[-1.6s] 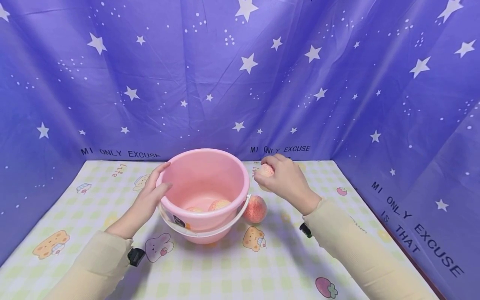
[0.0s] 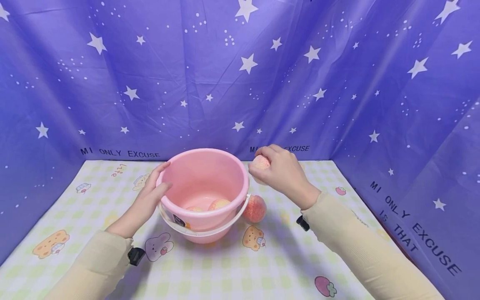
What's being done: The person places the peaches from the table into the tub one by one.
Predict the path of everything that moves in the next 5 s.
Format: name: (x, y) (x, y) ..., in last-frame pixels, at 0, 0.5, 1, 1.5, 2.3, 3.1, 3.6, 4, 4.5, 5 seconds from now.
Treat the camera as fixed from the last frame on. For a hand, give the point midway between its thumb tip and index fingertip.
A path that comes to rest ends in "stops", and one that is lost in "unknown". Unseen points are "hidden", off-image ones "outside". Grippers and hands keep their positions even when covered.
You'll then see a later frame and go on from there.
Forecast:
pale yellow-pink peach: (261, 167) (255, 164) (249, 165) (243, 167) (235, 168) (229, 169) (223, 171) (220, 172) (217, 171) (215, 171)
right hand: (261, 162) (253, 161) (247, 161) (242, 163) (233, 163) (226, 165) (220, 168) (218, 169) (215, 168) (212, 169)

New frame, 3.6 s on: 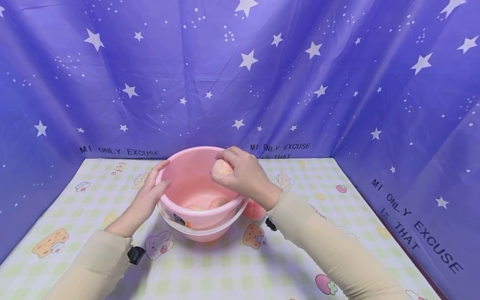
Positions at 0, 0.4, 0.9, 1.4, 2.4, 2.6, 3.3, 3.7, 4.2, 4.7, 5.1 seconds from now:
pale yellow-pink peach: (223, 170) (220, 171) (217, 170) (215, 170) (213, 173) (209, 186) (202, 193) stops
right hand: (220, 167) (218, 167) (215, 167) (212, 168) (210, 168) (211, 168) (216, 166) (223, 165) (231, 163) (239, 163) (244, 163)

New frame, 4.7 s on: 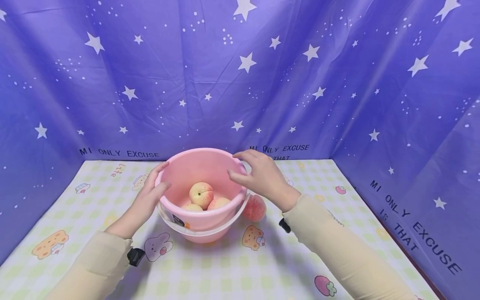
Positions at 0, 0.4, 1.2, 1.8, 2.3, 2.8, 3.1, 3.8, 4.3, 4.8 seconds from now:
right hand: (238, 165) (242, 165) (251, 167) (255, 171) (257, 176) (256, 181) (256, 184) (254, 190) (254, 192) (254, 195)

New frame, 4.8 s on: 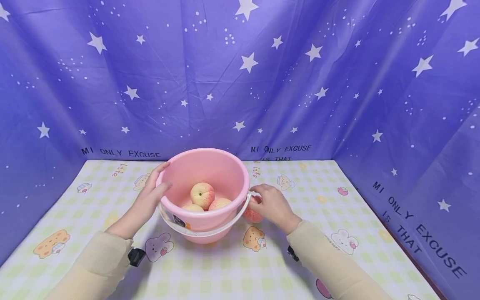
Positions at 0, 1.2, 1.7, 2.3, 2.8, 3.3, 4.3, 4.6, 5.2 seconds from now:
right hand: (255, 196) (252, 201) (254, 207) (251, 207) (246, 204) (246, 206) (246, 204) (248, 202) (253, 197)

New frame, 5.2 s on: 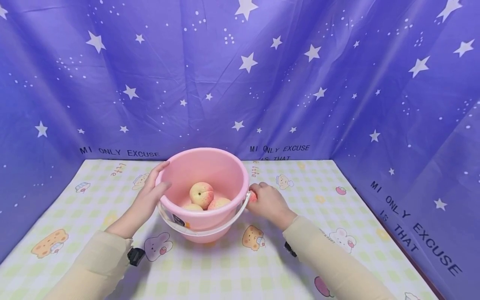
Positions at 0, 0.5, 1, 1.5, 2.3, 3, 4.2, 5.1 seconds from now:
reddish peach: (253, 200) (255, 195) (257, 190) (259, 185) (263, 176) (263, 173) (264, 167) (261, 161)
right hand: (252, 196) (254, 192) (257, 187) (257, 180) (262, 173) (262, 169) (263, 163) (262, 157)

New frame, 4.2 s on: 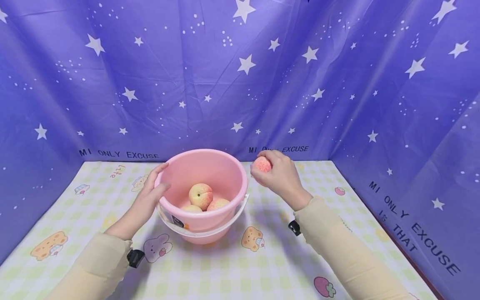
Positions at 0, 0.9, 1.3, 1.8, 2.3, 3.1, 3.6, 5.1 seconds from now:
reddish peach: (263, 167) (260, 162) (258, 161) (256, 159) (250, 160) (240, 162) (236, 163) (219, 169)
right hand: (262, 163) (260, 157) (258, 156) (254, 155) (249, 154) (239, 157) (233, 158) (217, 168)

